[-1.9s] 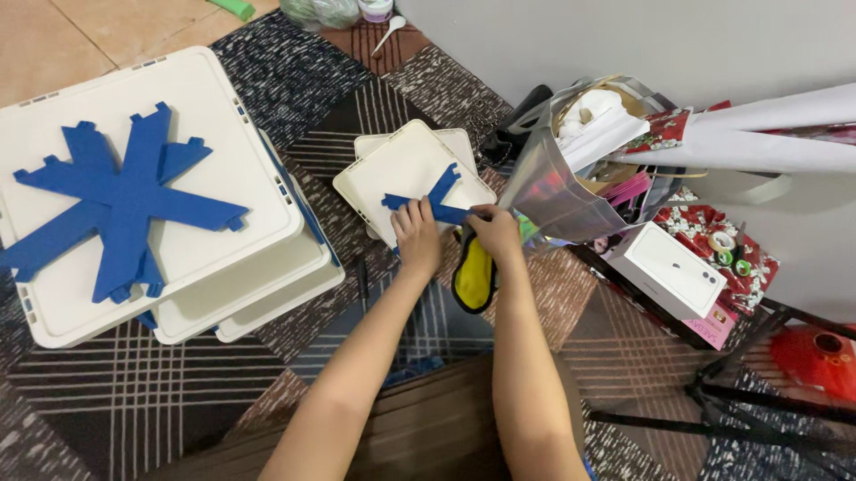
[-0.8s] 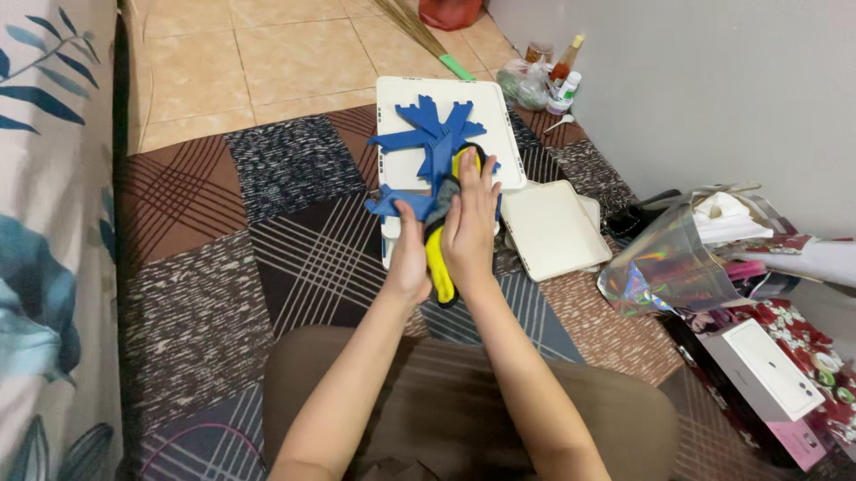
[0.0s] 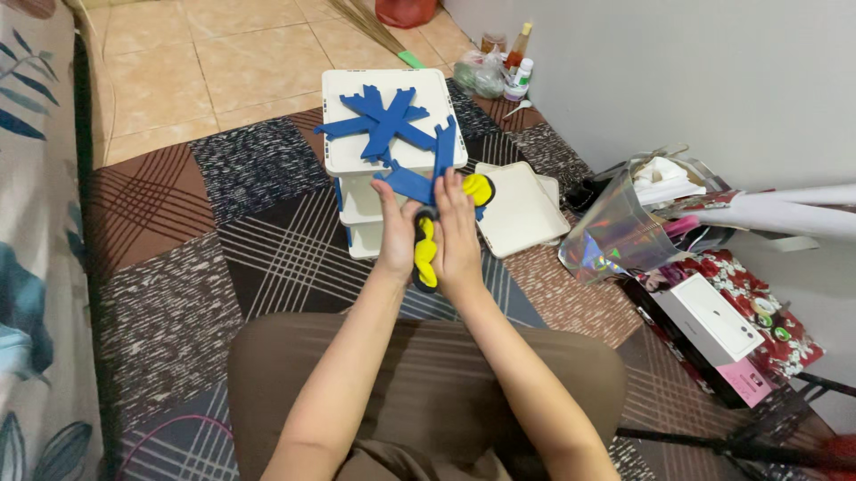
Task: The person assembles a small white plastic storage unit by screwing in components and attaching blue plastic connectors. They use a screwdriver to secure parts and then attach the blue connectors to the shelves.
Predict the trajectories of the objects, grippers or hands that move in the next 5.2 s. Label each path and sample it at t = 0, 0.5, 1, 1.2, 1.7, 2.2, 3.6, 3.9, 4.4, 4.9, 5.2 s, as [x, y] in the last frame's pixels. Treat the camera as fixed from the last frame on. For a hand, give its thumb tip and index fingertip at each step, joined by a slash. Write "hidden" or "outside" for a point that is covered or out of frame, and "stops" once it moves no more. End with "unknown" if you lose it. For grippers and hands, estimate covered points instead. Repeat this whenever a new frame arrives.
blue X-shaped plastic connector: [435, 190] [450, 194] [397, 181] [405, 181] [415, 198] [416, 190] [466, 186] [459, 186] [455, 204] [419, 177] [423, 181]
yellow and grey cloth: [431, 234] [457, 220] [520, 214] [533, 228] [451, 194] [453, 191] [479, 221] [453, 250] [484, 238] [474, 207] [453, 199]
left hand: [370, 181]/[442, 174] [466, 218]/[467, 182] [383, 160]/[409, 166] [377, 162]/[401, 151] [393, 179]/[428, 164] [392, 181]/[423, 158] [467, 188]/[447, 155] [472, 188]/[438, 152] [448, 170]/[464, 161] [392, 164]/[434, 150] [400, 176]/[433, 157]
right hand: [437, 222]/[442, 181] [467, 196]/[485, 153] [571, 156]/[557, 165] [572, 167]/[581, 176] [432, 204]/[436, 157] [437, 199]/[445, 154] [485, 188]/[464, 175] [485, 192]/[471, 194] [484, 187]/[482, 189] [441, 215]/[437, 180] [447, 218]/[446, 176]

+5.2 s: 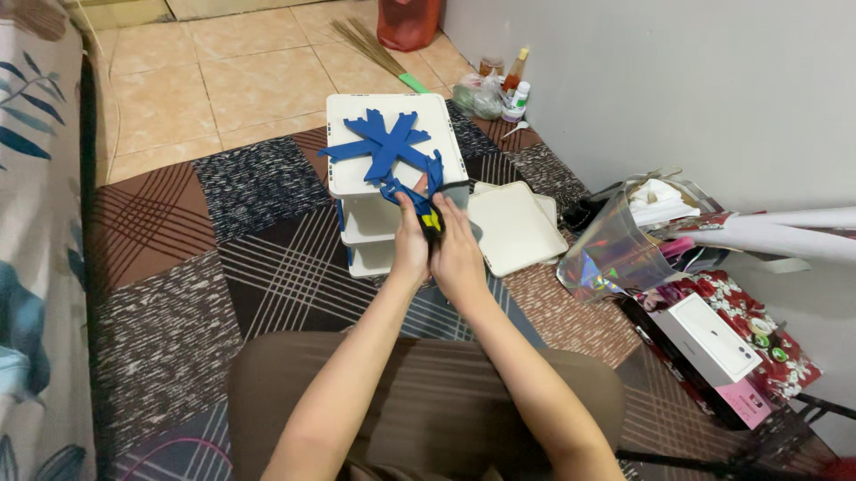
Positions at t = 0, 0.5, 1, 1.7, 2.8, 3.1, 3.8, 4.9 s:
blue X-shaped plastic connector: [419, 200] [424, 204] [415, 197] [434, 223] [375, 162] [375, 152] [383, 153] [381, 130]
yellow and grey cloth: [448, 218] [437, 225] [462, 241] [452, 214] [422, 235] [413, 244] [452, 235] [473, 298]
blue X-shaped plastic connector: [376, 146] [376, 146] [376, 146] [376, 146] [376, 146] [376, 146] [376, 146] [359, 138]
left hand: [396, 196]/[428, 177] [396, 198]/[427, 179] [370, 187]/[410, 162] [393, 199]/[433, 186] [356, 157]/[413, 130] [356, 152]/[407, 121] [336, 152]/[386, 122] [317, 146]/[290, 130]
right hand: [443, 236]/[441, 195] [446, 243]/[442, 193] [484, 224]/[482, 207] [461, 198]/[455, 178] [422, 241]/[407, 221] [421, 249]/[410, 227] [473, 217]/[457, 189] [414, 147]/[421, 137]

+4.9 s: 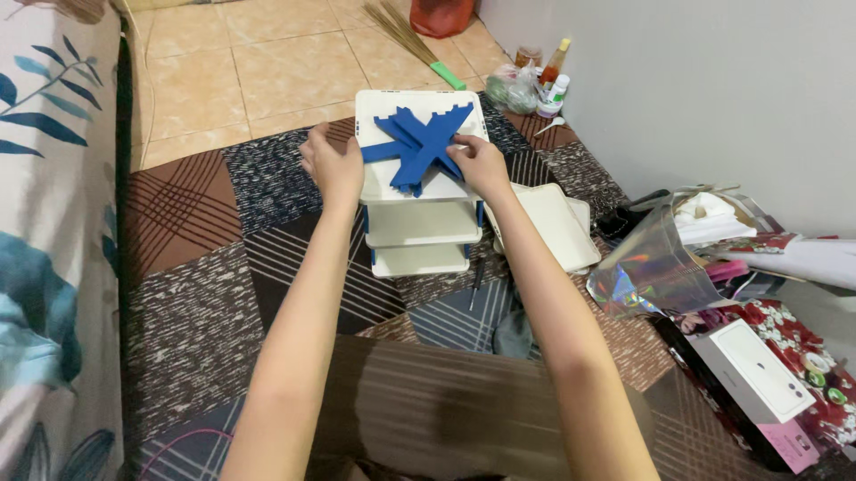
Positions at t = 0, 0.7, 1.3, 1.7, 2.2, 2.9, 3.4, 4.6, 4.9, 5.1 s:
blue X-shaped plastic connector: [432, 143] [432, 160] [432, 160] [432, 160] [432, 160] [463, 154] [469, 143] [445, 130] [454, 139] [450, 136]
white plastic tiered shelf unit: [421, 176] [415, 182] [412, 205] [419, 200] [424, 203] [444, 194] stops
black-handled screwdriver: [477, 278] [477, 278] [491, 239] [500, 212] [512, 175] [507, 142] stops
blue X-shaped plastic connector: [405, 147] [408, 163] [408, 163] [408, 163] [408, 163] [441, 162] [445, 167] stops
left hand: [352, 143]/[326, 126] [360, 177]/[361, 168] [350, 206]/[343, 199] [361, 202]/[353, 194] [363, 191]/[361, 183] [429, 132]/[414, 120] [453, 149]/[422, 125] [429, 134]/[417, 143] stops
right hand: [451, 148]/[459, 137] [484, 162]/[487, 162] [495, 219]/[492, 230] [468, 261]/[490, 255] [492, 175]/[504, 185] [495, 146]/[512, 151] [492, 147]/[508, 146] [488, 143]/[503, 152] [493, 137]/[505, 146] [493, 137]/[504, 145]

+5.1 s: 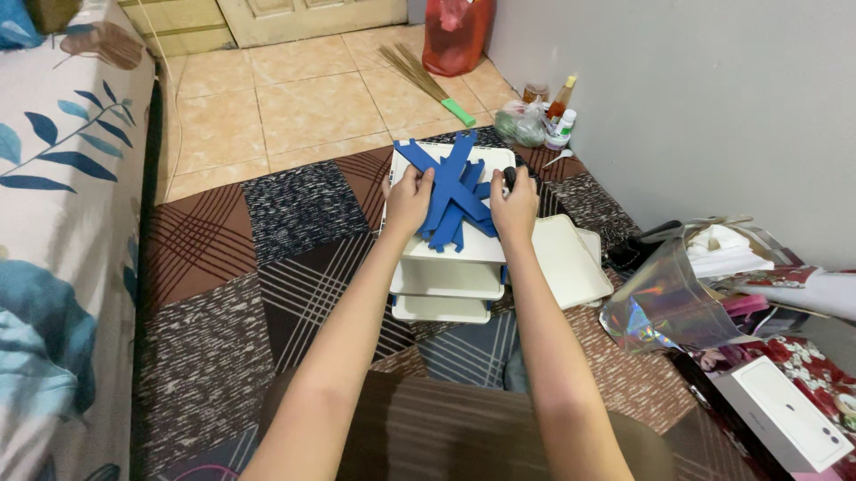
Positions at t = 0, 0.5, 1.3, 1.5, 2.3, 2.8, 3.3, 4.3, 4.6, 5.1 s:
blue X-shaped plastic connector: [447, 182] [410, 149] [483, 94] [476, 101] [459, 95] [453, 98] stops
black-handled screwdriver: [510, 176] [551, 170] [518, 115] [509, 126] [493, 129] [487, 131] [525, 112] [472, 26] [485, 11] [457, 89]
left hand: [431, 171]/[427, 176] [390, 144]/[398, 151] [412, 118]/[413, 112] [436, 129]/[433, 110] [431, 125]/[428, 117] [429, 127]/[424, 123] stops
right hand: [497, 172]/[509, 179] [543, 155]/[547, 157] [493, 115]/[504, 110] [485, 127]/[495, 123] [479, 127]/[483, 116] [477, 135]/[479, 119] [511, 112]/[524, 103] [464, 51]/[480, 54] [476, 47]/[486, 55] [453, 86]/[468, 97]

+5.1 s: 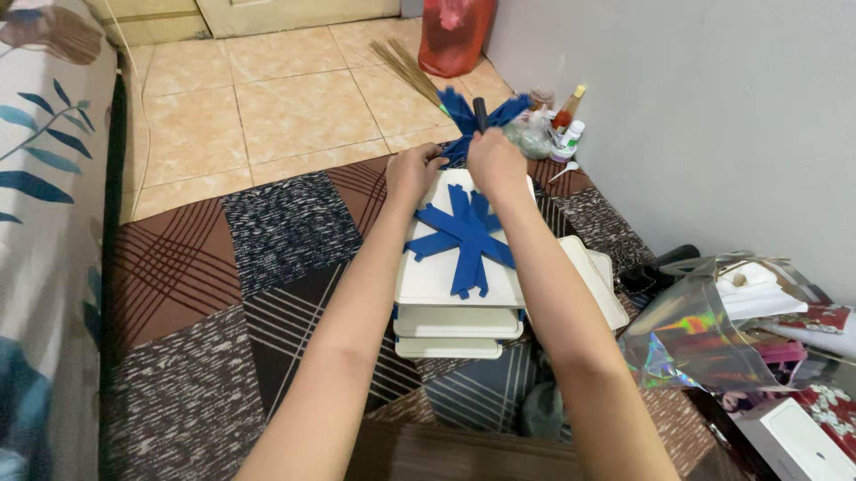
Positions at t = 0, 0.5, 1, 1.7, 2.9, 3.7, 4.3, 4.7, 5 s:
blue X-shaped plastic connector: [476, 134] [460, 121] [464, 133] [473, 139] [470, 132] [459, 115] stops
black-handled screwdriver: [480, 118] [469, 108] [482, 98] [580, 98] [468, 157] [434, 158] [437, 162] [435, 165] [430, 165]
left hand: [447, 158]/[440, 153] [445, 162]/[438, 156] [444, 162]/[435, 157] [443, 162]/[436, 157] [420, 170]/[428, 169] [418, 168]/[409, 173] stops
right hand: [477, 114]/[491, 125] [459, 91]/[468, 95] [479, 111]/[491, 121] [576, 100]/[557, 123] [449, 166]/[454, 156] [432, 162]/[429, 152] [449, 161]/[448, 160] [440, 159]/[439, 153] [435, 158]/[431, 153]

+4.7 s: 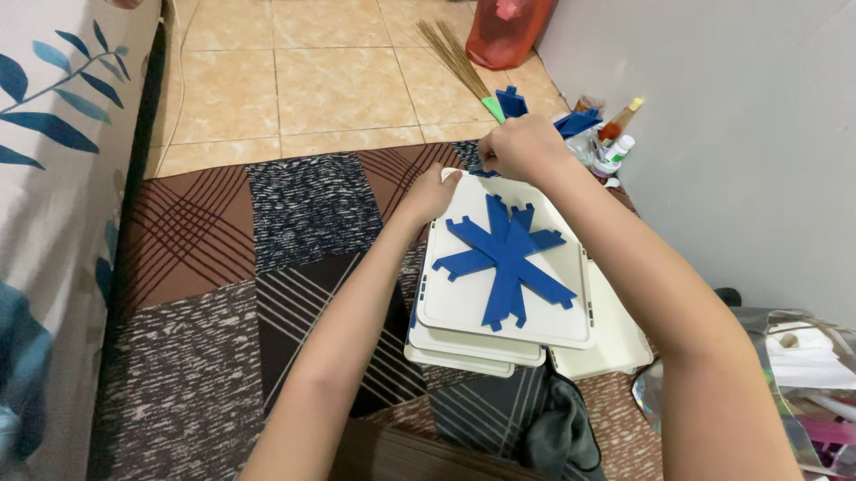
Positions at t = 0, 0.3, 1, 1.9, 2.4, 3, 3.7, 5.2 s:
white plastic tiered shelf unit: [500, 271] [500, 270] [498, 274] [494, 269] [497, 288] [497, 283] [503, 286] [474, 282]
black-handled screwdriver: [484, 172] [478, 170] hidden [517, 216] [452, 229] hidden hidden [583, 236]
left hand: [459, 170]/[444, 172] [459, 172]/[446, 177] [459, 172]/[445, 173] [411, 222]/[413, 226] [428, 242]/[415, 237] [449, 251]/[425, 232] [438, 245]/[423, 228] [404, 207]/[405, 214]
right hand: [491, 166]/[490, 159] [485, 164]/[481, 158] [481, 171]/[484, 164] [519, 229]/[518, 208] [458, 239]/[459, 223] [434, 199]/[434, 196] [427, 213]/[427, 212] [580, 247]/[585, 243]

